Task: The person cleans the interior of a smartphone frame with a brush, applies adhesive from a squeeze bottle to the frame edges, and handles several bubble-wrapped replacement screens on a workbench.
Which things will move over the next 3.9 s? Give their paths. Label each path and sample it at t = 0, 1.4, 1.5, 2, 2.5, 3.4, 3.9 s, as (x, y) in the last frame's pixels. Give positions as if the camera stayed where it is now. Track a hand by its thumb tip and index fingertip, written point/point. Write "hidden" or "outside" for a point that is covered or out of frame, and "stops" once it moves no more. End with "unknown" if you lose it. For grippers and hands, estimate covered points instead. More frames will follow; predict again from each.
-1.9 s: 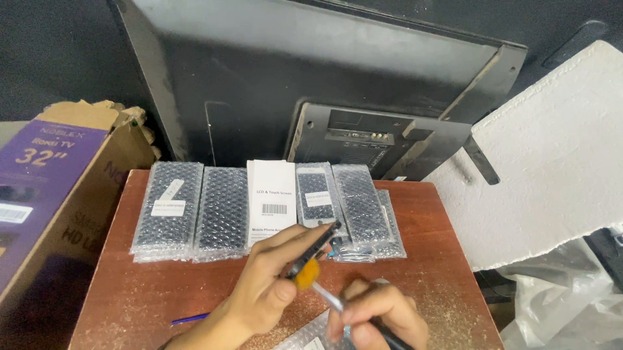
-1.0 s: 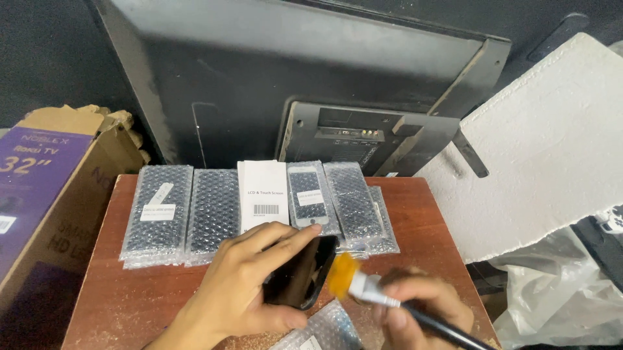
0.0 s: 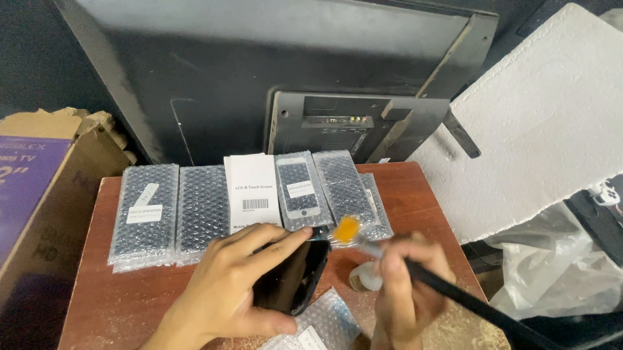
black smartphone screen and frame assembly: (293, 275) (269, 258) (267, 255) (262, 244) (224, 229) (192, 228) (212, 213)
black-handled brush with yellow bristles: (453, 293) (441, 281) (415, 295) (374, 284) (398, 289) (377, 286) (402, 297)
left hand: (299, 332)/(310, 233) (227, 226)/(301, 223) (226, 226)/(301, 223) (215, 220)/(291, 209) (152, 212)/(248, 187) (102, 218)/(201, 182) (149, 220)/(202, 182)
right hand: (393, 271)/(382, 267) (344, 269)/(337, 272) (341, 269)/(335, 266) (302, 264)/(295, 260) (315, 270)/(309, 268) (288, 289)/(281, 286) (324, 276)/(317, 268)

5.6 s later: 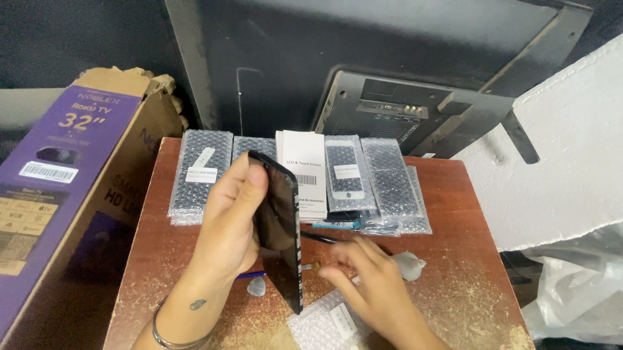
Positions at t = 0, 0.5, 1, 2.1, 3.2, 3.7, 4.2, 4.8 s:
black smartphone screen and frame assembly: (279, 230) (258, 218) (247, 223) (262, 241) (333, 266) (330, 260) (335, 255) (340, 262)
black-handled brush with yellow bristles: (326, 240) (291, 223) stops
thin metal pry pick: (256, 287) (256, 287) (256, 287) (258, 281) (360, 269) (352, 266) (373, 268) (369, 280)
left hand: (258, 168)/(280, 166) (228, 162)/(252, 166) (215, 168)/(246, 153) (251, 166)/(282, 159) (348, 206)/(355, 221) (340, 198)/(337, 221) (353, 239)/(343, 224) (365, 243)/(356, 232)

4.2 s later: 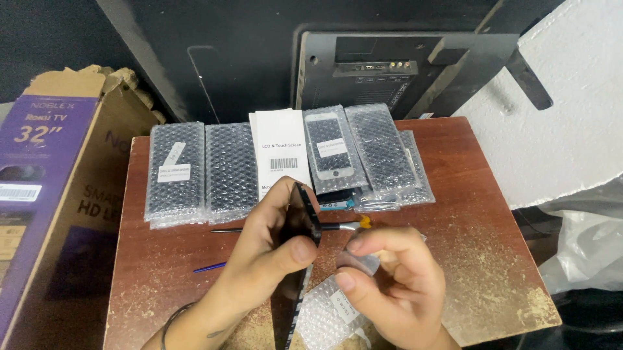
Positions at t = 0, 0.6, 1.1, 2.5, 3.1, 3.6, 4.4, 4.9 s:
black smartphone screen and frame assembly: (297, 262) (303, 271) stops
thin metal pry pick: (356, 263) (339, 279) (334, 268) (334, 272) (337, 273) (340, 273) (338, 280) (335, 274)
left hand: (308, 246)/(311, 221) (325, 248)/(326, 229) (324, 244)/(315, 231) (326, 244)/(316, 229) (322, 246)/(311, 228) (324, 249)/(317, 228) (329, 243)/(317, 232) (332, 243)/(319, 230)
right hand: (341, 278)/(362, 248) (333, 297)/(366, 268) (347, 274)/(361, 272) (342, 284)/(357, 287) (345, 282)/(363, 287) (343, 288)/(358, 289) (338, 289)/(355, 296) (336, 287)/(352, 289)

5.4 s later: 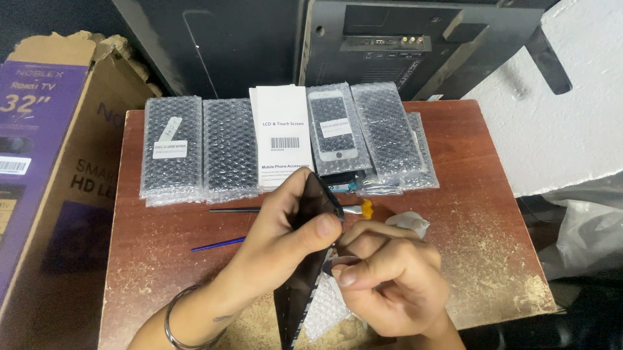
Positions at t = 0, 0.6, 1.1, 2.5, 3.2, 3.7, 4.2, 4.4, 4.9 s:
black smartphone screen and frame assembly: (307, 258) (306, 257) (308, 257) (307, 251) (314, 260) (313, 265) (316, 261) (314, 262) (316, 269)
thin metal pry pick: (340, 265) (331, 277) (333, 278) (332, 263) (358, 256) (360, 265) (354, 260) (352, 264) (360, 271)
left hand: (335, 221)/(320, 215) (316, 218)/(305, 213) (317, 220)/(309, 213) (318, 202)/(305, 204) (334, 232)/(322, 212) (338, 240)/(334, 211) (338, 231)/(324, 216) (331, 234)/(321, 216) (333, 250)/(323, 224)
right hand: (337, 273)/(353, 280) (328, 281)/(343, 289) (333, 283)/(346, 290) (330, 268)/(344, 276) (356, 261)/(376, 270) (361, 269)/(380, 282) (354, 269)/(373, 279) (353, 274)/(370, 281) (359, 277)/(381, 287)

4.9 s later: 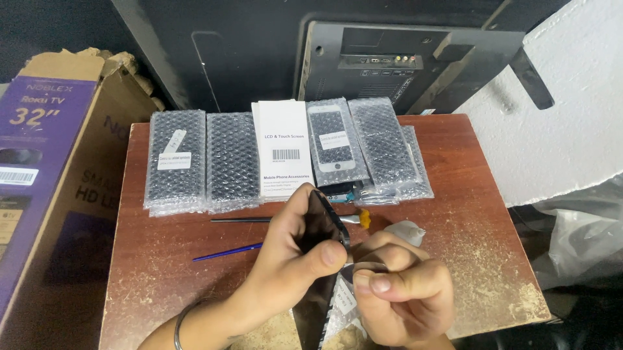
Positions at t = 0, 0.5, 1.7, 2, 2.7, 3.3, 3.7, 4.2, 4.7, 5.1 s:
black smartphone screen and frame assembly: (320, 270) (321, 266) (326, 268) (321, 268) (327, 266) (318, 262) (320, 261) (319, 261) (320, 263) (307, 268)
thin metal pry pick: (361, 271) (360, 265) (361, 271) (355, 278) (353, 284) (342, 285) (343, 281) (342, 280) (347, 285) (346, 310)
left hand: (337, 251)/(326, 229) (339, 243)/(324, 225) (341, 242)/(331, 227) (343, 239)/(327, 230) (332, 233)/(327, 227) (315, 237)/(315, 219) (320, 232)/(318, 216) (318, 226)/(317, 218) (322, 232)/(318, 218) (308, 248)/(312, 217)
right hand: (361, 277)/(381, 286) (359, 276)/(376, 280) (359, 276)/(371, 287) (353, 280)/(365, 294) (351, 284)/(361, 296) (343, 285)/(352, 298) (346, 283)/(354, 295) (344, 280)/(353, 294) (350, 290)/(361, 297) (331, 314)/(364, 304)

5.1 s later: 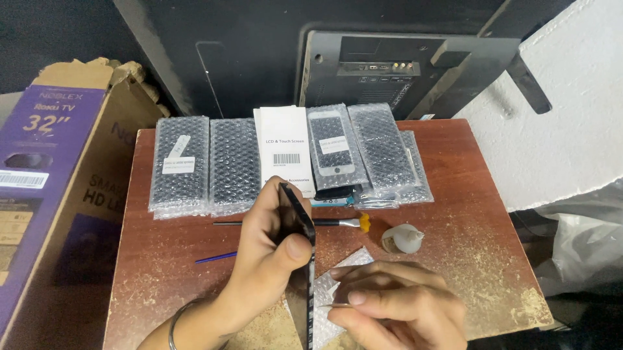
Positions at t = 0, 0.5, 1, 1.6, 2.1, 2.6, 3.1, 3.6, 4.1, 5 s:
black smartphone screen and frame assembly: (301, 265) (305, 263) (304, 262) (302, 254) (295, 255) (306, 260) (307, 262) (316, 259) (308, 264) (310, 257)
thin metal pry pick: (338, 306) (347, 284) (332, 292) (359, 274) (332, 285) (354, 283) (342, 284) (354, 273) (343, 285) (352, 266)
left hand: (299, 245)/(307, 217) (316, 247)/(304, 219) (312, 243)/(304, 219) (307, 234)/(299, 209) (296, 238)/(296, 209) (314, 242)/(308, 219) (314, 249)/(310, 217) (326, 258)/(309, 221) (312, 257)/(304, 223) (328, 250)/(302, 218)
right hand: (324, 310)/(355, 301) (331, 286)/(359, 287) (330, 294)/(354, 294) (353, 275)/(377, 276) (326, 286)/(351, 286) (350, 282)/(380, 280) (333, 282)/(363, 285) (351, 264)/(363, 270) (347, 281)/(351, 275) (352, 264)/(347, 257)

